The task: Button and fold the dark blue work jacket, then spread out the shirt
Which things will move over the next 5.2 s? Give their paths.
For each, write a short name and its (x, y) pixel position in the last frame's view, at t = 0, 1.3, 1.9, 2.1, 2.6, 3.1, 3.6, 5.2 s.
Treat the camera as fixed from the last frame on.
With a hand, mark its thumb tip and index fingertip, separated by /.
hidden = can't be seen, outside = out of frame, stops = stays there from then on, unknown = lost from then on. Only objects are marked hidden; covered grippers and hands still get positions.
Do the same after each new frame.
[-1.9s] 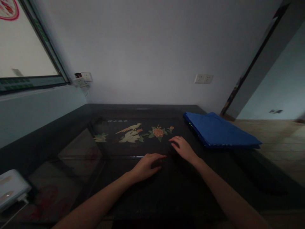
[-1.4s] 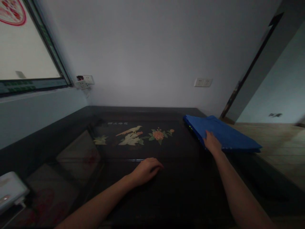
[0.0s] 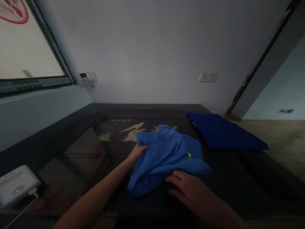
blue work shirt with reflective stripe: (166, 158) (170, 151) (169, 156) (168, 157) (167, 161) (167, 140) (167, 162) (162, 158)
left hand: (150, 145)/(150, 142) (167, 191)/(178, 178) (164, 155)/(162, 144) (164, 157)/(162, 149) (141, 135)/(144, 135) (91, 123)/(94, 131) (110, 152)/(103, 150) (110, 124)/(116, 121)
right hand: (171, 192)/(163, 186) (183, 136)/(180, 134) (171, 157)/(167, 143) (169, 162)/(162, 149) (178, 148)/(177, 143) (210, 138)/(209, 141) (225, 167)/(223, 166) (201, 126)/(204, 120)

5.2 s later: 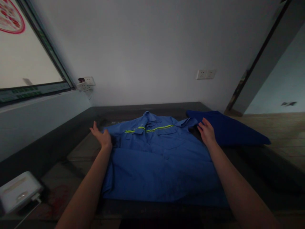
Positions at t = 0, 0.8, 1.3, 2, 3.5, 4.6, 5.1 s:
blue work shirt with reflective stripe: (160, 158) (160, 155) (162, 151) (160, 157) (158, 148) (155, 149) (157, 153)
left hand: (109, 127)/(114, 123) (150, 139)/(150, 132) (153, 135)/(156, 130) (149, 184)/(156, 168) (158, 169)/(156, 174) (166, 181)/(161, 172) (157, 184)/(165, 178)
right hand: (199, 123)/(202, 118) (172, 137)/(174, 131) (175, 135)/(173, 130) (177, 189)/(170, 172) (161, 184)/(162, 177) (174, 129)/(173, 129) (182, 125)/(176, 120)

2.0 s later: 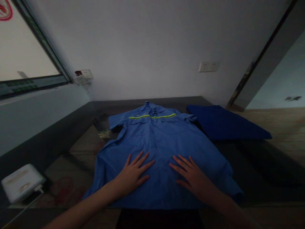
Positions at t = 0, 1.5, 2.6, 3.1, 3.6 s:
blue work shirt with reflective stripe: (160, 151) (157, 143) (155, 144) (156, 147) (156, 150)
left hand: (148, 177)/(155, 162) (157, 163)/(155, 168) (165, 174)/(160, 166) (156, 177)/(164, 172) (113, 147)/(118, 149)
right hand: (175, 182)/(169, 166) (160, 177)/(161, 171) (174, 124)/(173, 124) (182, 120)/(177, 114) (206, 142)/(201, 143)

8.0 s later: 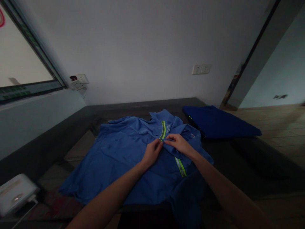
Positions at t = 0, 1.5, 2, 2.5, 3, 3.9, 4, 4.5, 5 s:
left hand: (163, 143)/(161, 148) (162, 143)/(162, 146) (161, 142)/(161, 142) (148, 138)/(149, 133) (156, 138)/(157, 139) (158, 142)/(162, 140) (157, 143)/(162, 142) (160, 143)/(161, 141) (161, 142)/(162, 144)
right hand: (164, 142)/(165, 143) (164, 142)/(162, 143) (164, 140)/(163, 140) (174, 130)/(172, 130) (178, 129)/(176, 125) (165, 142)/(165, 143) (165, 141)/(165, 143) (164, 142)/(163, 144) (164, 142)/(164, 146)

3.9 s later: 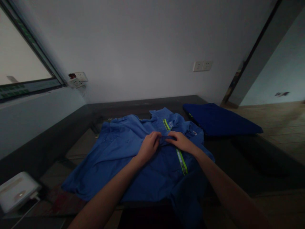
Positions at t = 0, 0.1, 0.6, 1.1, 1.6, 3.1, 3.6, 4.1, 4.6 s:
blue work shirt with reflective stripe: (144, 159) (144, 159) (144, 159) (144, 159) (144, 159) (145, 159) (146, 157) (153, 156) (151, 158)
left hand: (158, 140)/(162, 138) (158, 140)/(162, 140) (161, 140)/(162, 139) (162, 140)/(162, 141) (161, 139)/(162, 141) (161, 142)/(162, 137) (147, 134)/(148, 136) (160, 140)/(158, 139) (159, 142)/(160, 143)
right hand: (165, 140)/(165, 141) (166, 139)/(165, 141) (164, 140)/(164, 141) (164, 140)/(165, 143) (164, 138)/(166, 142) (162, 140)/(164, 143) (173, 129)/(178, 136) (183, 121)/(186, 128) (161, 141)/(159, 137)

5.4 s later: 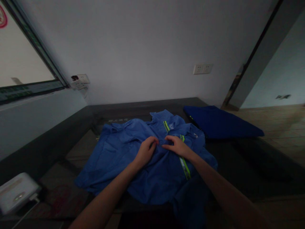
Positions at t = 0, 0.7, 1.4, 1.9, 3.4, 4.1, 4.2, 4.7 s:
left hand: (156, 142)/(159, 144) (161, 146)/(159, 148) (159, 143)/(158, 147) (158, 144)/(158, 144) (151, 141)/(153, 140) (157, 144)/(157, 144) (160, 146)/(160, 146) (162, 148)/(161, 146)
right hand: (162, 146)/(164, 145) (162, 148)/(162, 147) (162, 144)/(165, 147) (161, 143)/(164, 148) (172, 130)/(176, 138) (173, 133)/(170, 132) (169, 135)/(166, 135) (162, 144)/(165, 146)

